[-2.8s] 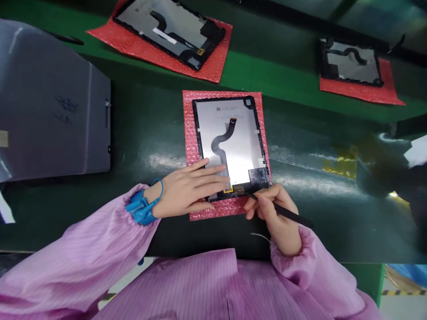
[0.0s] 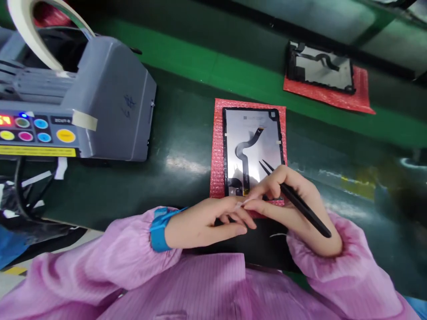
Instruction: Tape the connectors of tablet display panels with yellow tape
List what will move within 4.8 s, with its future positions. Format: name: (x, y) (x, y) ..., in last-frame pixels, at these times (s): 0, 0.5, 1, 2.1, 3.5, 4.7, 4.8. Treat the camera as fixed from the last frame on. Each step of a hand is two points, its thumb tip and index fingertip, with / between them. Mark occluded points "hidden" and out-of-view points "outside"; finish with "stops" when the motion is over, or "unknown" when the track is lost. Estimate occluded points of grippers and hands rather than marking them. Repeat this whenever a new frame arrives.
black tweezers: (298, 201) (267, 147) (310, 132) (324, 59) (371, 195) (401, 185) (403, 176)
tablet display panel: (321, 68) (321, 68) (321, 68) (295, 24) (279, 168) (281, 169) (276, 170)
red bubble wrap sheet: (330, 87) (330, 87) (330, 87) (289, 50) (288, 152) (288, 153) (283, 154)
white tape strip: (242, 204) (239, 155) (238, 158) (238, 158) (238, 158) hidden hidden
left hand: (242, 235)/(267, 212) (233, 178)/(237, 171) (234, 184)/(241, 170) (265, 100)/(275, 108) (262, 171)/(245, 148) (282, 169)/(251, 148) (275, 168)/(249, 149)
right hand: (248, 203)/(282, 198) (236, 152)/(260, 146) (299, 129)/(318, 130) (321, 56)/(323, 53) (361, 182)/(364, 181) (382, 169)/(397, 180) (378, 162)/(400, 172)

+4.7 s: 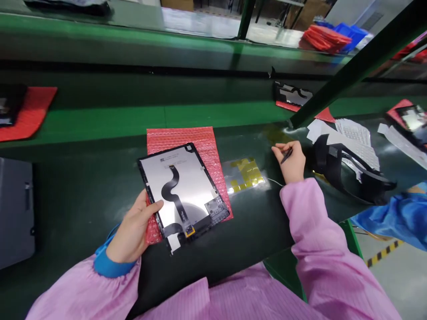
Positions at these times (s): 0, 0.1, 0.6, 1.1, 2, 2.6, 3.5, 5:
black tweezers: (287, 155) (287, 147) (294, 145) (297, 149) (213, 231) (219, 214) (226, 235) (225, 237)
tablet display panel: (183, 195) (183, 197) (182, 198) (182, 198) (169, 208) stops
yellow tape piece: hidden hidden (277, 138) (284, 150) (205, 202) (205, 209) (213, 227) (215, 231)
left hand: (174, 199)/(165, 184) (173, 199)/(164, 185) (171, 201)/(161, 189) (150, 210)/(129, 181) (177, 222)/(185, 218) (181, 237)/(186, 228) (183, 256)/(189, 243) (184, 257)/(192, 240)
right hand: (272, 149)/(285, 152) (271, 144)/(285, 145) (280, 141)/(293, 142) (285, 142)/(299, 145) (187, 231)/(200, 218) (195, 225)/(204, 218) (206, 238)/(213, 238) (207, 246)/(212, 240)

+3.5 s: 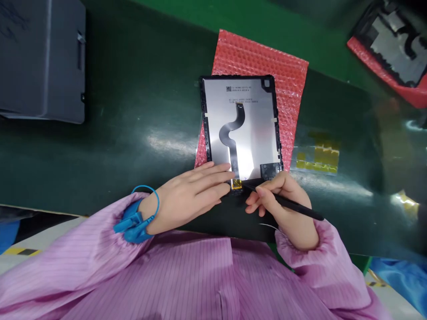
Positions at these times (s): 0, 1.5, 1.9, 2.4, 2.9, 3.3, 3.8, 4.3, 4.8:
black tweezers: (287, 203) (283, 203) (283, 203) (286, 201) (306, 203) (248, 198) (267, 184) (248, 125) (264, 99)
white tape strip: outside outside outside outside outside outside hidden (191, 124) (199, 133)
left hand: (220, 196)/(229, 187) (216, 196)/(234, 186) (215, 196)/(237, 185) (217, 196)/(234, 188) (217, 194)/(229, 185) outside/(39, 158) (206, 224)/(221, 211) (208, 178)/(218, 167) (206, 170)/(213, 155)
right hand: (256, 192)/(263, 196) (252, 200)/(261, 197) (252, 200)/(260, 198) (253, 197)/(260, 195) (268, 205)/(263, 194) (238, 212)/(236, 208) (208, 201)/(253, 181) (206, 136)/(241, 127) (242, 86)/(270, 89)

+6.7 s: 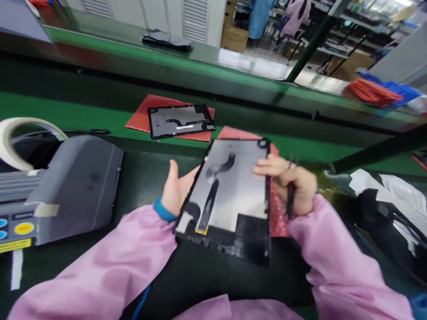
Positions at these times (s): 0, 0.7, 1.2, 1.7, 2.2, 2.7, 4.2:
black tweezers: (291, 191) (289, 209) (324, 196) (309, 213) (300, 221) (278, 248) (262, 265)
red bubble wrap sheet: (250, 178) (234, 188) stops
yellow tape piece: hidden hidden hidden hidden (272, 207) (238, 235) (226, 246)
right hand: (266, 177)/(283, 188) (281, 205)/(283, 205) (311, 186)/(309, 191) (291, 199)/(288, 200) (280, 211)/(286, 214) (266, 239)/(273, 247) (242, 259)/(249, 259)

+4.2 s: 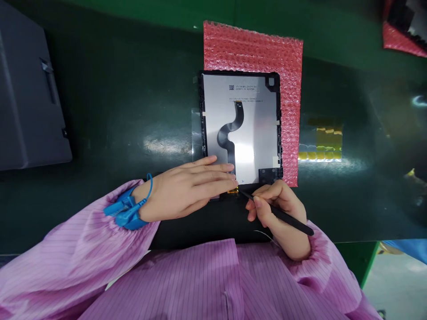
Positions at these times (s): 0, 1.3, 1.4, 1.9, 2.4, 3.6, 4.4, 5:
black tweezers: (280, 214) (318, 234) (312, 235) (273, 134) (256, 126) (351, 72) (356, 151) (377, 141)
tablet display panel: (241, 135) (241, 135) (241, 135) (241, 135) (241, 135) outside outside outside
red bubble wrap sheet: (253, 107) (253, 107) (253, 107) (253, 107) (253, 107) outside outside outside
tablet display panel: (410, 18) (410, 18) (410, 18) (410, 18) (410, 18) (410, 18) (248, 106) (254, 127)
red bubble wrap sheet: (404, 31) (404, 31) (404, 31) (404, 31) (404, 31) (404, 31) (252, 110) (254, 130)
white tape strip: hidden outside (153, 244) (229, 147) (218, 139) hidden hidden hidden
left hand: (211, 191)/(235, 186) outside/(65, 248) (190, 264)/(226, 249) (228, 206)/(237, 203) (212, 167)/(218, 156) (224, 29)/outside (224, 118)/(231, 107) (244, 132)/(220, 115)
right hand: (252, 204)/(262, 206) (298, 211)/(290, 205) (274, 227)/(265, 219) (226, 149)/(260, 132) (216, 138)/(246, 125) (322, 73)/(339, 40) (317, 150)/(340, 149) (381, 119)/(350, 125)

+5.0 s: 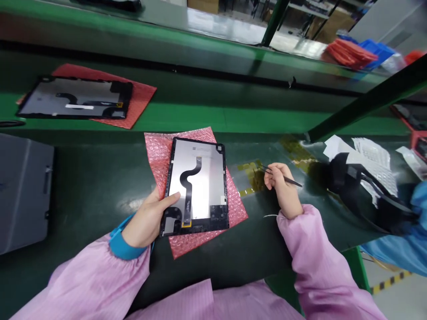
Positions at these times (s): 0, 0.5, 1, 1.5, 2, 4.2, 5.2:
black tweezers: (284, 178) (287, 168) (280, 203) (281, 202) (238, 232) (235, 246) (202, 168)
tablet display panel: (196, 187) (195, 176) (196, 175) (198, 177) stops
red bubble wrap sheet: (193, 190) (190, 182) (190, 178) (191, 180) (194, 181) stops
yellow tape piece: hidden hidden (248, 192) (249, 191) (206, 219) (192, 219) (192, 219)
left hand: (188, 192)/(180, 179) (178, 188)/(152, 155) (181, 211)/(181, 187) (189, 220)/(191, 192) (178, 227)/(192, 215) unknown
right hand: (275, 166)/(270, 168) (271, 159)/(277, 163) (259, 196)/(267, 200) (263, 191)/(272, 199) (221, 221)/(229, 231) (218, 236)/(217, 239) (174, 181)/(196, 170)

